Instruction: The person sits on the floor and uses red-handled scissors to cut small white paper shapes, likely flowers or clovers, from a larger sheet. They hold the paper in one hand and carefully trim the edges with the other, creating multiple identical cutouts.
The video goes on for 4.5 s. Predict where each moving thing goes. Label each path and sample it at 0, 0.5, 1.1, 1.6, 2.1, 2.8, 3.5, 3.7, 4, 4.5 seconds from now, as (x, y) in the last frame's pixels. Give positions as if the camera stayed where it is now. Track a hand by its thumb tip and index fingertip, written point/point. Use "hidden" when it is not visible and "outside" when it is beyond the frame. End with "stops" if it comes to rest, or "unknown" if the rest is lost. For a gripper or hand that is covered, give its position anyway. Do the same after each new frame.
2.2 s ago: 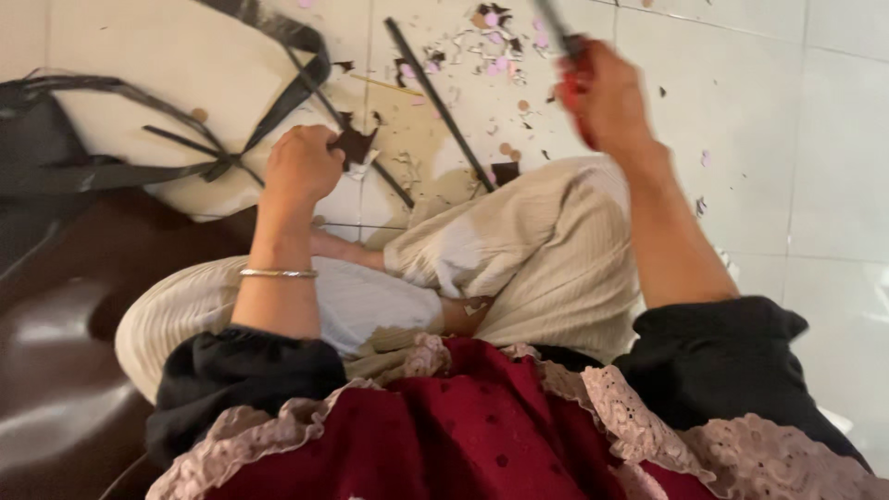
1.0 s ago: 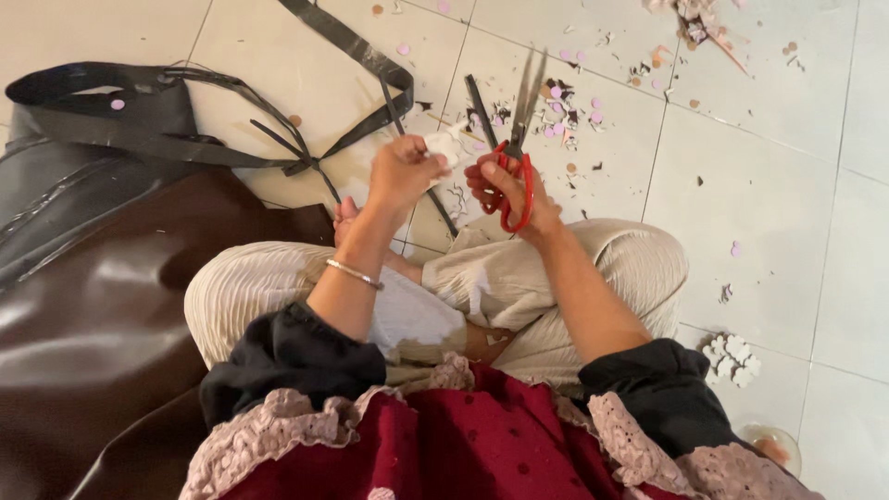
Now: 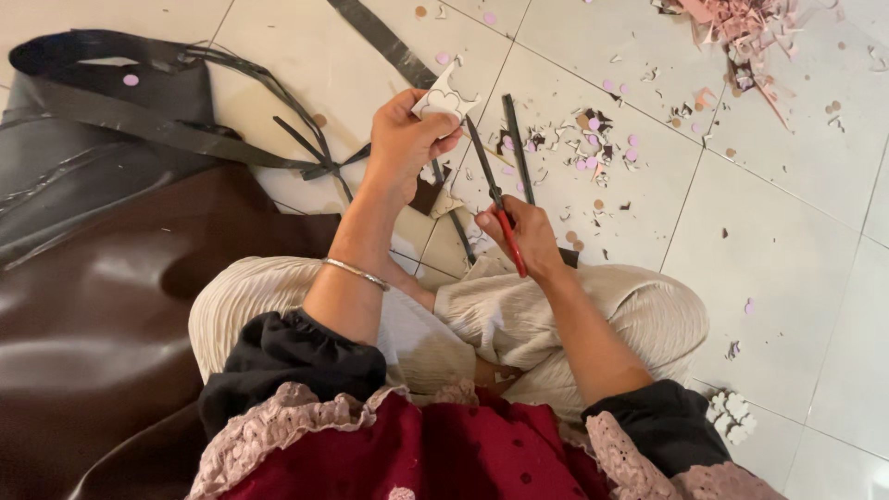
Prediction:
red-handled scissors: (496, 194) (500, 195) (501, 197) (508, 196) stops
white piece with flower outline: (443, 101) (450, 103) (454, 104) (454, 102) (461, 102) stops
left hand: (453, 116)/(447, 103) (462, 120)/(455, 107) (468, 117)/(460, 107) (464, 118)/(458, 98) (470, 118)/(463, 105) stops
right hand: (479, 216)/(493, 221) (480, 220)/(498, 226) (486, 217)/(499, 234) (495, 221)/(504, 228) (504, 223)/(508, 229) stops

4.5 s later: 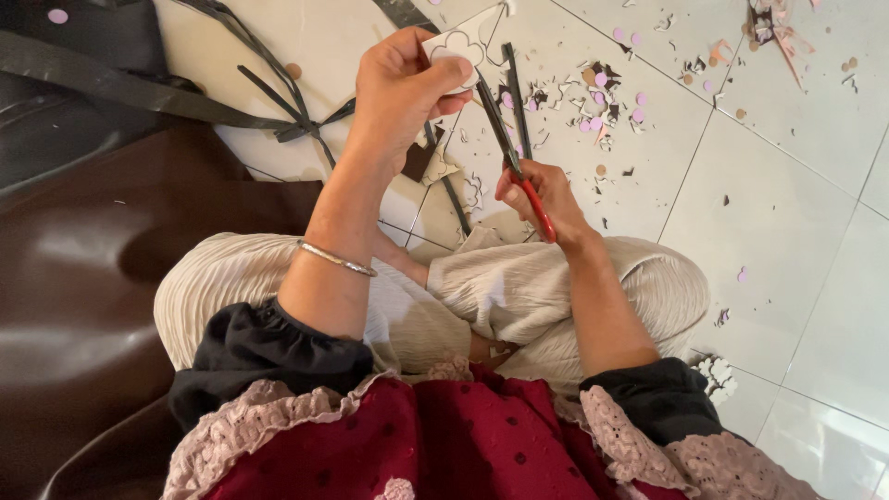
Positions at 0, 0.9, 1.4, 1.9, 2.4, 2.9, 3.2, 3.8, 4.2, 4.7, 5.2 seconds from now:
red-handled scissors: (511, 161) (514, 158) (519, 162) (523, 163) (525, 161) stops
white piece with flower outline: (457, 53) (501, 105) (514, 118) (519, 120) (518, 120) (508, 109) (497, 100) (498, 102) (498, 103) (493, 101) (486, 95)
left hand: (463, 64)/(458, 54) (511, 105)/(478, 118) (522, 118)/(489, 132) (525, 121)/(494, 137) (524, 123)/(498, 136) (514, 115)/(501, 114) (507, 106)/(501, 97) (509, 108)/(502, 107) (509, 109)/(504, 107) (500, 102)/(499, 102) (496, 90)/(492, 97)
right hand: (499, 189)/(504, 195) (524, 187)/(486, 194) (534, 192)/(502, 200) (539, 195)/(509, 198) (541, 195)/(516, 198) (540, 192)/(519, 200) (540, 187)/(510, 201) (541, 195)/(511, 201) (542, 195)/(519, 200) (547, 194)/(528, 203) (540, 197)/(525, 204)

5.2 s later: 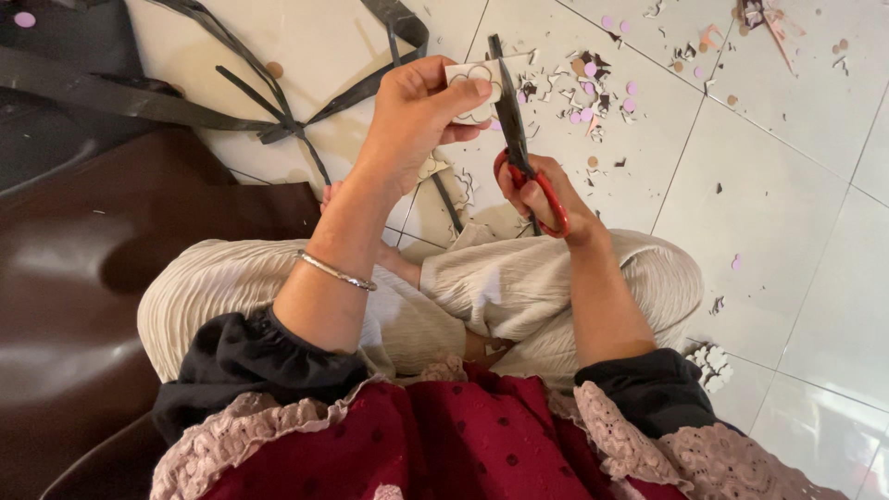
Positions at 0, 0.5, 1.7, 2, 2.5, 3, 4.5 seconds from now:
red-handled scissors: (518, 150) (517, 150) (519, 151) (517, 150) (518, 150) (521, 153) (529, 167)
white piece with flower outline: (474, 89) (472, 84) (461, 73) (462, 69) (464, 69) (467, 72) (463, 90)
left hand: (483, 84)/(480, 91) (484, 79)/(480, 91) (470, 72)/(460, 86) (473, 68)/(467, 77) (475, 65)/(469, 74) (478, 71)/(474, 76) (476, 91)/(469, 100)
right hand: (531, 192)/(516, 199) (531, 190)/(514, 199) (523, 193)/(522, 200) (523, 189)/(515, 203) (529, 186)/(509, 199) (534, 188)/(518, 204) (555, 200)/(531, 217)

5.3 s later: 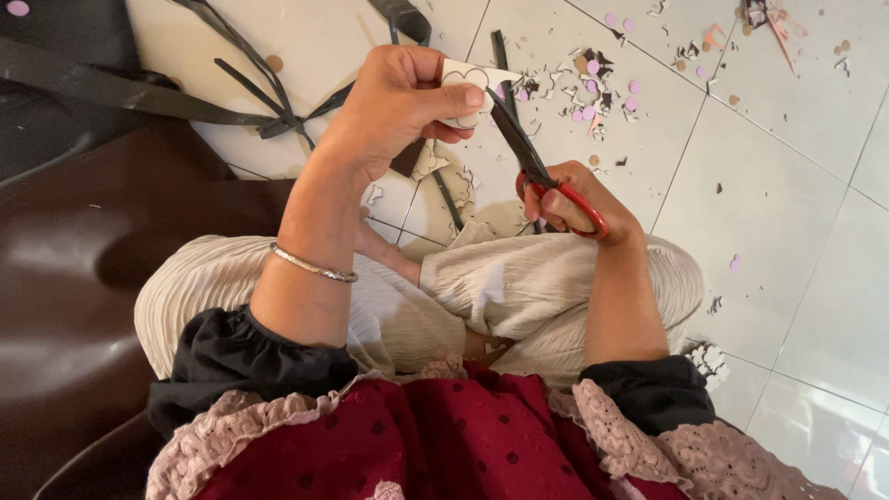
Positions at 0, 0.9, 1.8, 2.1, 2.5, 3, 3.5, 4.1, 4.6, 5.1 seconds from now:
red-handled scissors: (533, 165) (518, 151) (519, 154) (520, 156) (525, 150) (514, 145) (511, 141) (514, 142) (506, 151) (508, 150)
white piece with flower outline: (465, 89) (490, 104) (495, 118) (493, 119) (495, 121) (470, 86) (477, 94) stops
left hand: (477, 96)/(473, 99) (503, 103)/(488, 118) (506, 121)/(470, 136) (502, 123)/(476, 138) (503, 123)/(469, 139) (476, 84)/(470, 97) (486, 88)/(479, 105) (485, 92)/(478, 105) (488, 82)/(476, 91) (491, 87)/(484, 88)
right hand: (552, 200)/(539, 219) (546, 186)/(508, 200) (543, 180)/(512, 205) (549, 155)/(501, 186) (541, 180)/(520, 196) (529, 175)/(476, 171) (532, 173)/(486, 180) (544, 173)/(490, 178) (524, 191)/(473, 177) (537, 191)/(493, 192)

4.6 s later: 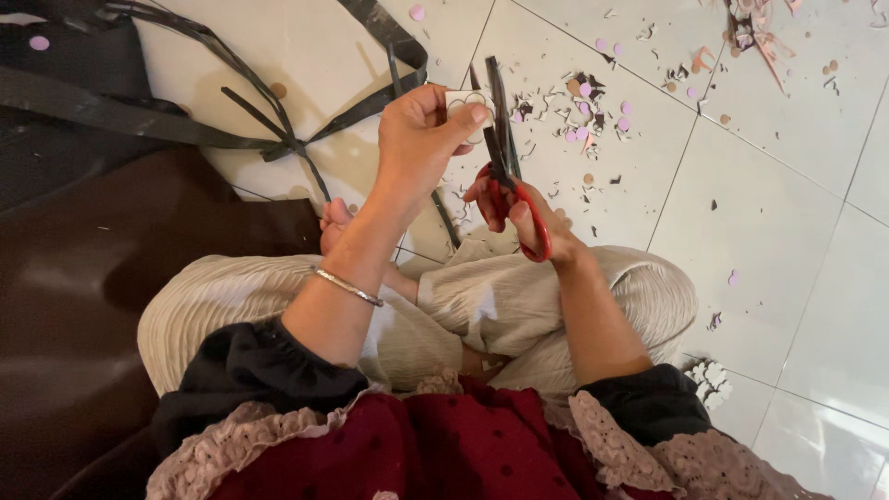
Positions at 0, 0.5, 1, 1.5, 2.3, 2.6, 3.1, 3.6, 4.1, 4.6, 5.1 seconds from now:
red-handled scissors: (501, 171) (504, 169) (509, 171) (508, 170) (509, 172) (511, 172) (510, 171) (521, 160) (534, 192) (554, 233) (569, 248)
white piece with flower outline: (468, 112) (470, 116) (473, 118) (474, 119) (475, 126) (477, 126) (482, 134) (443, 92) (459, 70) (494, 99) (506, 110)
left hand: (483, 105)/(472, 114) (486, 110)/(479, 111) (485, 117)/(471, 99) (488, 115)/(472, 100) (488, 123)/(478, 105) (491, 124)/(478, 105) (494, 132)/(483, 114) (453, 95)/(456, 84) (471, 86)/(461, 32) (500, 128)/(496, 49) (498, 120)/(505, 70)
right hand: (519, 210)/(471, 195) (531, 209)/(490, 210) (545, 212)/(510, 221) (538, 210)/(499, 213) (544, 213)/(508, 221) (552, 213)/(516, 225) (550, 213)/(503, 217) (528, 186)/(499, 192) (513, 232)/(515, 216) (543, 296)/(525, 246) (563, 322)/(535, 264)

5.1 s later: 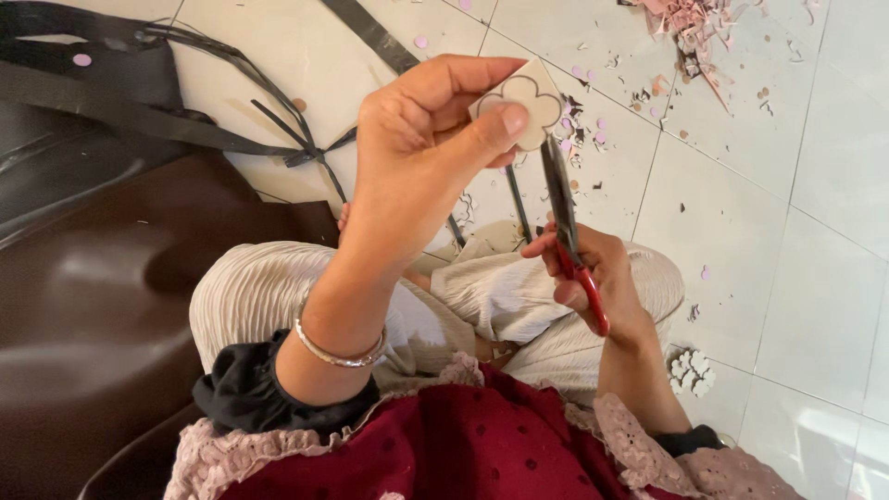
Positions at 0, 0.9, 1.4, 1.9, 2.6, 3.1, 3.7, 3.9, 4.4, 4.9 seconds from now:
red-handled scissors: (567, 236) (631, 165) (537, 214) (531, 222) (531, 224) (535, 225) (551, 227) (546, 229) (548, 237) (561, 241)
white piece with flower outline: (521, 104) (541, 174) (486, 113) (484, 113) (488, 115) (494, 120) (493, 131) (496, 131) (488, 140) (488, 147)
left hand: (517, 110)/(518, 73) (538, 185)/(551, 153) (504, 118)/(496, 82) (504, 119)/(494, 84) (509, 123)/(498, 86) (514, 130)/(507, 92) (515, 146)/(513, 103) (516, 145)/(514, 101) (509, 155)/(512, 108) (504, 170)/(509, 126)
right hand: (569, 297)/(535, 258) (564, 195)/(565, 194) (527, 253)/(507, 232) (514, 249)/(508, 250) (532, 261)/(516, 260) (528, 258)/(530, 268) (549, 269)/(563, 268) (550, 269)/(546, 270) (550, 275)/(553, 278) (548, 276)/(570, 280)

